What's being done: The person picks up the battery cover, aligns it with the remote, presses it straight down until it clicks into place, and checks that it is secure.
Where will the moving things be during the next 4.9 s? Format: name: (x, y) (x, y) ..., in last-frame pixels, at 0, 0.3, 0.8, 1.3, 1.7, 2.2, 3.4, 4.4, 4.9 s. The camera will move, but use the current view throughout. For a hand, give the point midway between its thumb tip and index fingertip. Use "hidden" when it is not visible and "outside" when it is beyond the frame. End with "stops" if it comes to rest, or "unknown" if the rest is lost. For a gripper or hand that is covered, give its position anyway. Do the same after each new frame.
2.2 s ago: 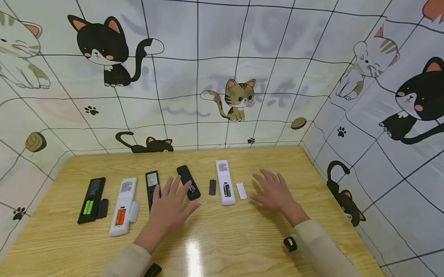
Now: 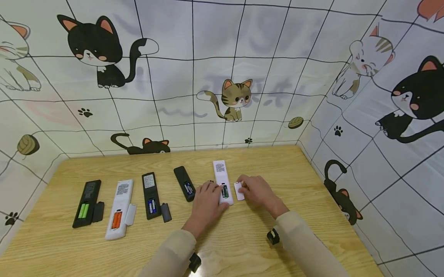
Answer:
white battery cover: (239, 191) (237, 189) (227, 187) (227, 187) (236, 184) (241, 185) (243, 186) (231, 192) (230, 195)
left hand: (228, 195) (228, 195) (228, 197) (228, 195) (224, 186) (227, 180) (226, 177) (228, 173) (229, 172)
right hand: (240, 187) (239, 184) (230, 182) (230, 181) (238, 179) (243, 180) (244, 181) (234, 190) (232, 194)

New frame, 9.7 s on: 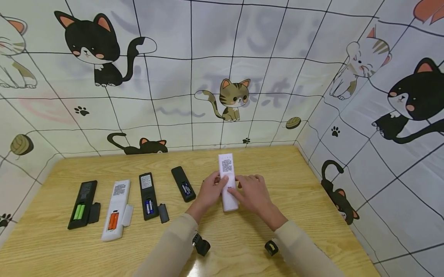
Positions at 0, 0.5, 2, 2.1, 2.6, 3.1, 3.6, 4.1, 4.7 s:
white remote with dark green batteries: (228, 182) (236, 185) (244, 188) (244, 188) (243, 184) stops
white battery cover: (230, 198) (238, 200) (246, 200) (246, 200) (245, 199) hidden hidden hidden hidden
left hand: (229, 174) (237, 179) (244, 185) (243, 185) (231, 179) (203, 174) (183, 174) stops
right hand: (235, 185) (251, 182) (259, 185) (259, 185) (249, 184) (231, 186) (215, 186) (208, 184) (205, 184)

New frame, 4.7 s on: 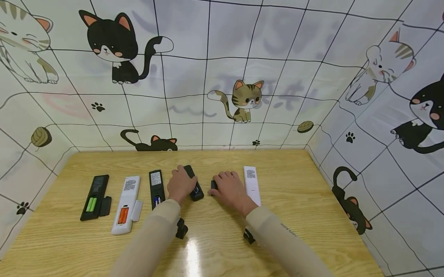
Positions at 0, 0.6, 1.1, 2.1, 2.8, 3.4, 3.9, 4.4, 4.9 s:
rounded black remote: (194, 183) (194, 182) (193, 183) (199, 183) (211, 180) (218, 181) stops
black battery cover: (214, 185) (214, 185) (215, 187) (218, 188) (223, 190) (220, 191) stops
left hand: (191, 172) (192, 173) (193, 175) (202, 175) (215, 170) (221, 170) stops
right hand: (214, 185) (214, 186) (216, 185) (220, 189) stops

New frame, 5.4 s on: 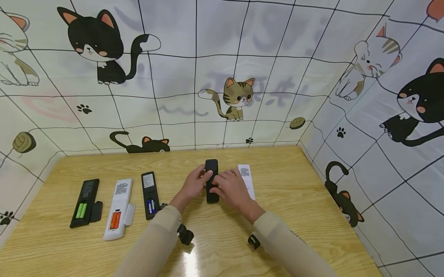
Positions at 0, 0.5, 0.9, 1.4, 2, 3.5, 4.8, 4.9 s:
rounded black remote: (212, 181) (212, 181) (212, 181) (213, 182) (212, 182) (211, 181) (224, 189) (225, 190)
black battery cover: (212, 193) (212, 193) (213, 193) (213, 193) (213, 194) (212, 193) (225, 202) (227, 202)
left hand: (215, 168) (215, 168) (214, 168) (216, 169) (214, 168) (214, 169) (225, 177) (226, 177)
right hand: (215, 188) (216, 187) (219, 183) (219, 184) (218, 184) (217, 184) (241, 178) (242, 178)

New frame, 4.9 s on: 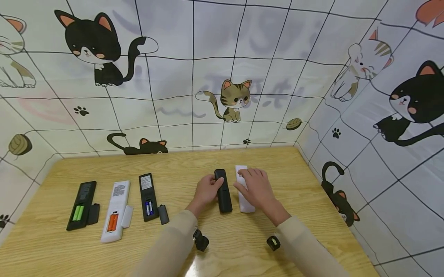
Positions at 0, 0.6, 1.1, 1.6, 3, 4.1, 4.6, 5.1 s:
left hand: (224, 178) (225, 181) (224, 182) (223, 180) (148, 181) (148, 189) stops
right hand: (240, 179) (242, 181) (240, 184) (239, 184) (192, 199) (164, 212) stops

